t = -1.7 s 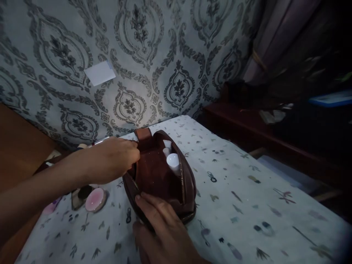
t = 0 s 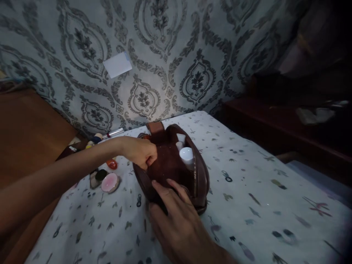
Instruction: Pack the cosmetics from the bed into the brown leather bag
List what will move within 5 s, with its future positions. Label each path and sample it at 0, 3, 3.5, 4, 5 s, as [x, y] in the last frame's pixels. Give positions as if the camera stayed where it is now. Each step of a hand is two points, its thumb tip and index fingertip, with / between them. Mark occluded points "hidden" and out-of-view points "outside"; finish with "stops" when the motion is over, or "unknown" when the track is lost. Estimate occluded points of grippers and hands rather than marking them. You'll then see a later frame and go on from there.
silver tube with red band: [113, 133] [113, 133] [115, 131] [107, 152] [120, 190]
left hand: [144, 168]/[147, 167] [113, 135]/[112, 132] [112, 135]/[111, 133] [99, 160]/[104, 156] [105, 157]/[106, 155]

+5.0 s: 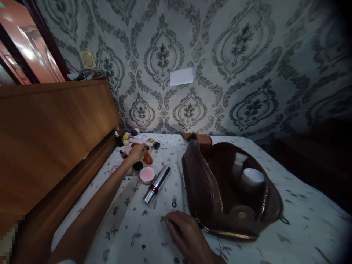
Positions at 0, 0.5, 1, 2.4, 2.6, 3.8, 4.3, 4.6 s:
orange perfume bottle: [147, 157] [149, 149] [161, 161] [215, 162] [212, 157] [281, 170] [293, 173] [288, 174]
left hand: [147, 150]/[148, 149] [146, 144]/[143, 142] [159, 153]/[155, 149] [247, 158]/[234, 155] [240, 153]/[228, 148] [212, 174]/[211, 176] [206, 173]/[211, 174] [210, 170]/[214, 173]
right hand: [169, 220]/[164, 224] [176, 229]/[169, 235] [250, 236]/[241, 231] [292, 206]/[281, 194] [292, 208]/[281, 196] [327, 173]/[293, 164] [338, 180]/[301, 165] [340, 181]/[306, 161]

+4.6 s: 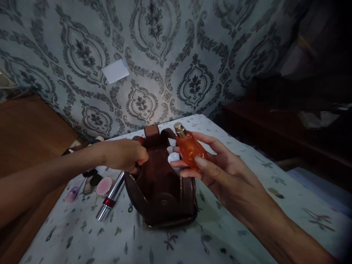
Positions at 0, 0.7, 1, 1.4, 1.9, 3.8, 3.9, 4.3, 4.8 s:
pink lip gloss tube: hidden [117, 149] [114, 147] [124, 152] hidden hidden hidden hidden hidden
orange perfume bottle: [190, 150] [145, 159] [145, 159] [161, 141] [191, 141] hidden hidden hidden [147, 154]
left hand: [133, 168]/[136, 170] [118, 148]/[105, 150] [112, 147]/[104, 148] [130, 151]/[123, 153] [132, 168]/[134, 174] [151, 226]/[163, 222] [151, 227]/[163, 222] [155, 227]/[167, 222] [160, 228]/[170, 222]
right hand: [192, 152]/[187, 136] [154, 164]/[141, 157] [149, 165]/[141, 158] [162, 146]/[161, 138] [188, 144]/[200, 136] unknown

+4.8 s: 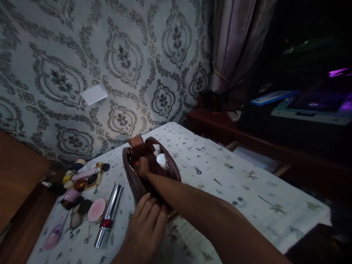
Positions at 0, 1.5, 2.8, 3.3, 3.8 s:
round pink compact: [97, 210] [97, 210] [97, 210] [97, 210] [77, 180]
left hand: [162, 215]/[168, 209] [113, 236]/[123, 220] [90, 186]/[92, 176] [95, 223]/[101, 201] [82, 192]/[83, 167]
right hand: [131, 161]/[134, 161] [119, 167]/[122, 170] [179, 209]/[166, 201] [177, 156]/[178, 154] unknown

